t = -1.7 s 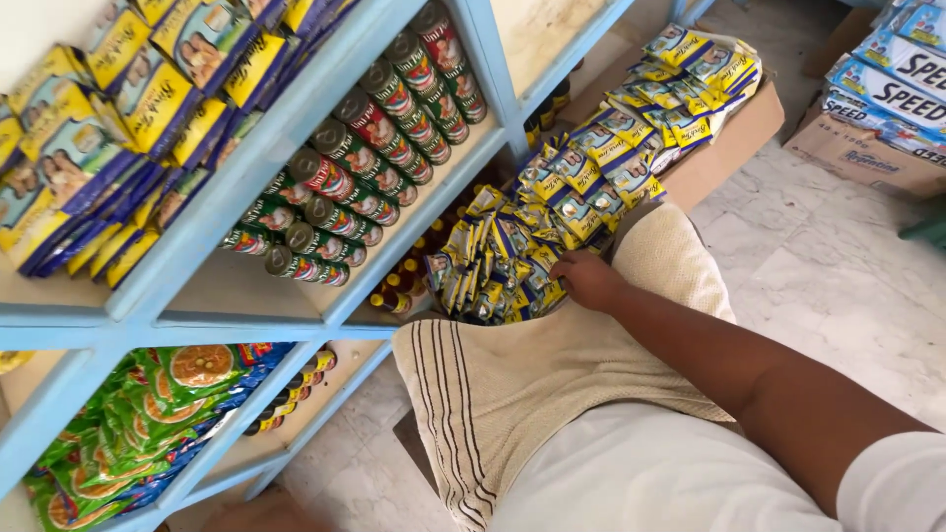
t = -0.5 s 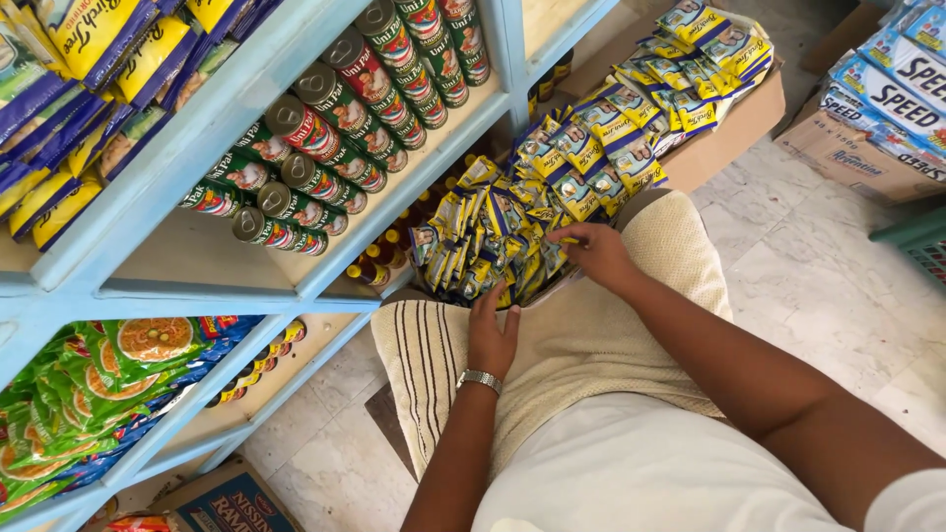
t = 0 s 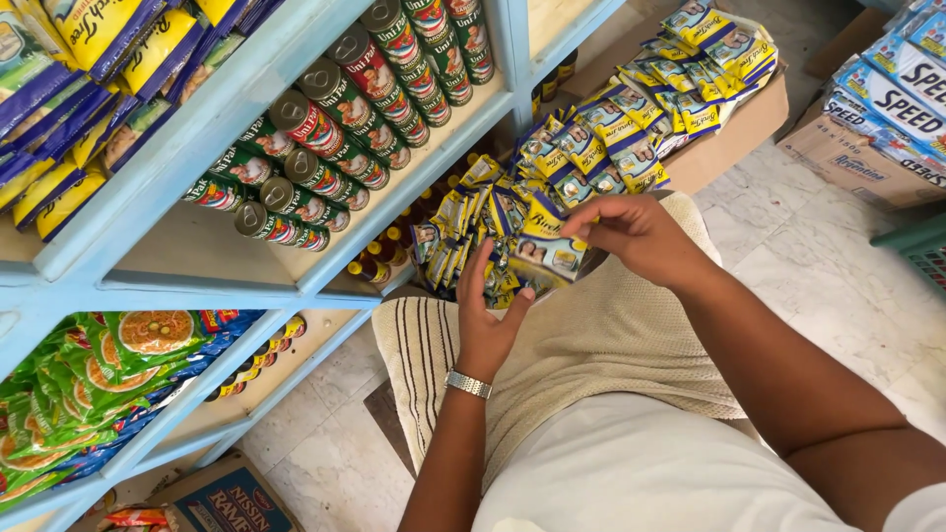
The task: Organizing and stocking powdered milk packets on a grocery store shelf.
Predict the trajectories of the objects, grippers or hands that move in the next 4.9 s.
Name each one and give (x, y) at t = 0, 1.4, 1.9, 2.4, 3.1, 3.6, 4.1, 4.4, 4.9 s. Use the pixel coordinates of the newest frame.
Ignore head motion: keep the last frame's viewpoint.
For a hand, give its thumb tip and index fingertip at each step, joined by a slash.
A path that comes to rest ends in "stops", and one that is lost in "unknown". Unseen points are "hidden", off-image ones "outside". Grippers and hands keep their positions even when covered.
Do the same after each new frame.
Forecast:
yellow and blue Birch Tree twin milk sachet: (547, 248) (559, 329) (549, 332) (524, 309) (522, 306) (511, 293) (514, 297) (521, 315) (525, 311)
left hand: (526, 290)/(487, 244) (541, 340)/(548, 330) (527, 320)/(529, 319) (498, 305)/(512, 309) (495, 309)/(501, 299) (492, 309)/(486, 303) (497, 310)/(491, 304) (480, 309)/(482, 303) (506, 313)/(500, 305)
right hand: (580, 232)/(568, 231) (559, 247)/(553, 259) (554, 267)/(551, 277) (552, 261)/(548, 279) (543, 278)/(542, 290) (544, 286)/(545, 272) (540, 289)/(529, 271) (548, 295)/(526, 285) (546, 282)/(545, 269)

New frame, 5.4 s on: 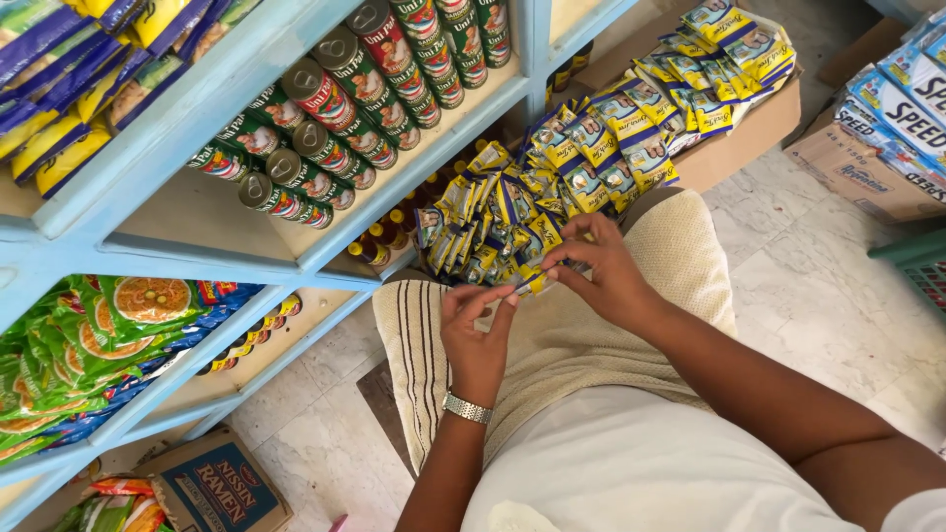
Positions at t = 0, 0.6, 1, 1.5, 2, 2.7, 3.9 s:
yellow and blue Birch Tree twin milk sachet: (529, 284) (520, 288) (519, 303) (505, 287) (451, 221) outside outside
left hand: (513, 300)/(506, 289) (510, 296)/(499, 278) (516, 310)/(506, 290) (506, 311)/(485, 287) (458, 263)/(413, 226) outside outside
right hand: (551, 276)/(549, 264) (538, 285)/(538, 254) (538, 308)/(532, 265) (542, 296)/(541, 268) (503, 226)/(499, 223) outside outside

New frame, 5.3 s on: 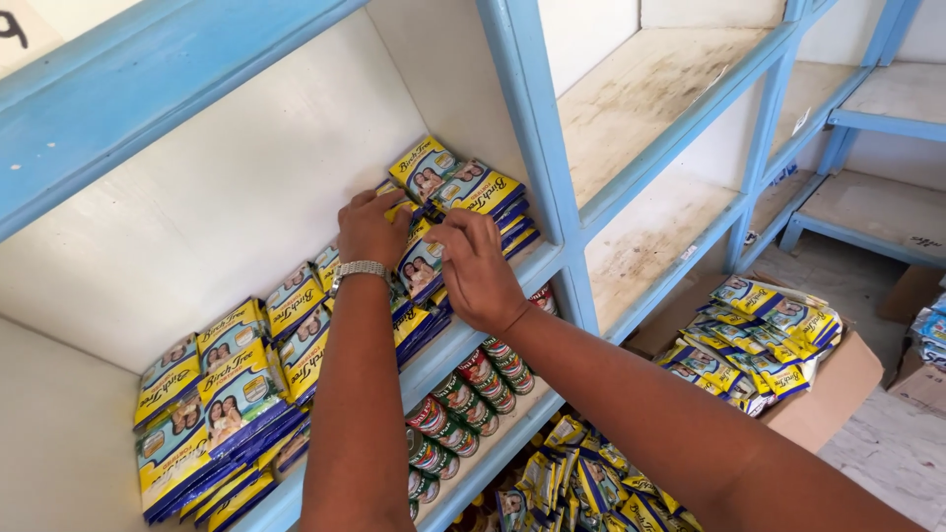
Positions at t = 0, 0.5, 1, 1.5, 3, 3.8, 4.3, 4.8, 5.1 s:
yellow and blue Birch Tree twin milk sachet: hidden hidden hidden hidden (627, 493) (586, 496) outside (614, 502) (621, 505)
left hand: (407, 208)/(399, 188) (416, 302)/(401, 249) (461, 326)/(449, 275) outside (593, 530)/(555, 485) (571, 508)/(559, 487) (546, 508)/(547, 499) outside/(607, 509) outside/(620, 520)
right hand: (451, 252)/(430, 232) (471, 233)/(463, 215) (479, 223)/(474, 201) (474, 266)/(477, 239) (675, 523)/(644, 503) outside/(623, 515) outside (642, 507)/(638, 508) (645, 510)/(630, 504)

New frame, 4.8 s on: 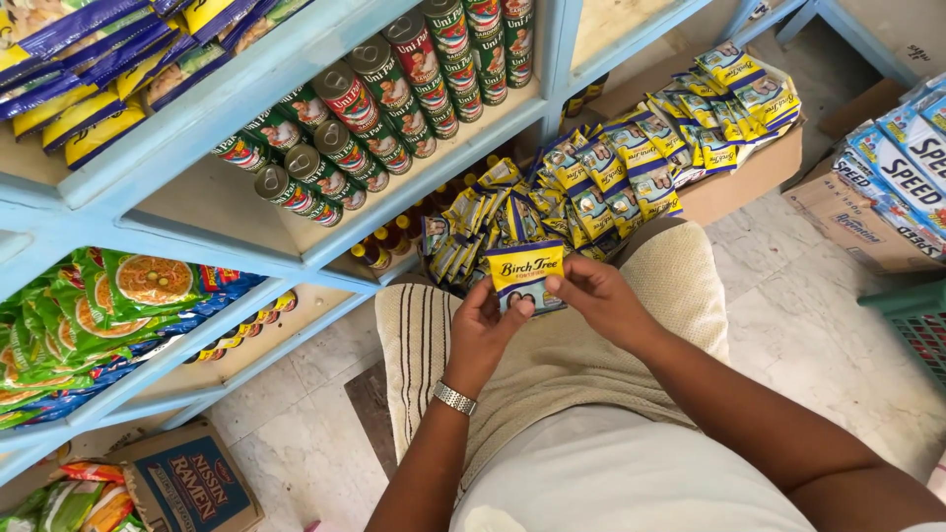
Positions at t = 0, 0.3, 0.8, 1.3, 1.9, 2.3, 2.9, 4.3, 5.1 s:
yellow and blue Birch Tree twin milk sachet: (528, 278) (533, 282) (559, 302) (541, 320) (533, 308) (530, 337) (525, 330) (529, 356) (525, 345)
left hand: (523, 301)/(519, 282) (530, 306)/(528, 294) (553, 336)/(553, 337) (540, 360)/(530, 334) (526, 344)/(521, 316) (484, 316)/(518, 314) (503, 319)/(504, 299) (510, 343)/(503, 341) (528, 347)/(516, 322)
right hand: (552, 286)/(547, 288) (553, 288)/(541, 284) (579, 260)/(567, 259) (561, 281)/(551, 270) (555, 289)/(557, 245) (557, 313)/(539, 292) (557, 294)/(536, 267) (539, 347)/(529, 332) (539, 319)/(530, 301)

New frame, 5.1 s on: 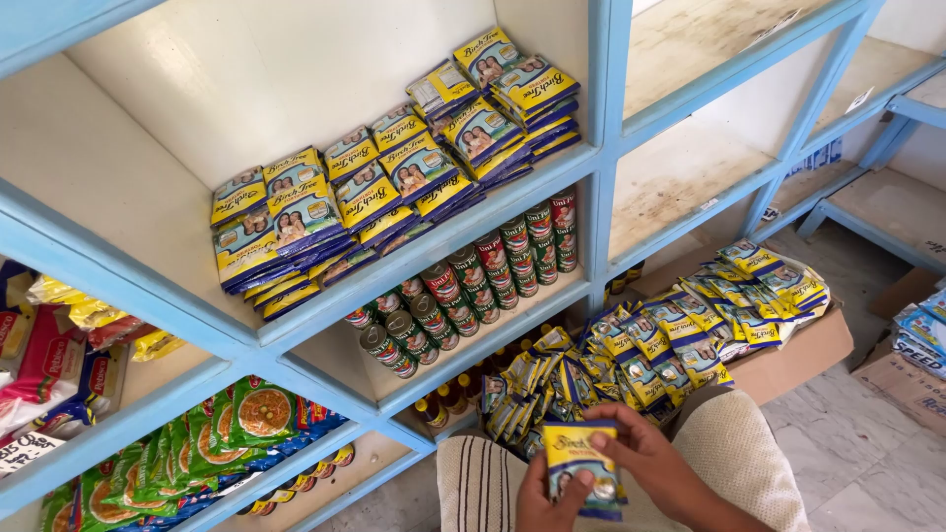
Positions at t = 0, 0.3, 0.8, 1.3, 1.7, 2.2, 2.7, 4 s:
yellow and blue Birch Tree twin milk sachet: (582, 467) (561, 442) (553, 445) (528, 385) (442, 224) (409, 122) (408, 120) (398, 135)
left hand: (585, 469)/(572, 444) (545, 445)/(541, 427) (530, 445)/(539, 429) (521, 411)/(510, 384) (438, 266)/(391, 232) (401, 138)/(397, 128) (400, 142)/(390, 125) (416, 116)/(408, 100)
right hand: (594, 439)/(584, 422) (579, 465)/(567, 445) (575, 471)/(572, 448) (571, 396)/(567, 363) (492, 240)/(488, 228) (451, 140)/(443, 123) (466, 138)/(439, 127) (492, 151)/(486, 118)

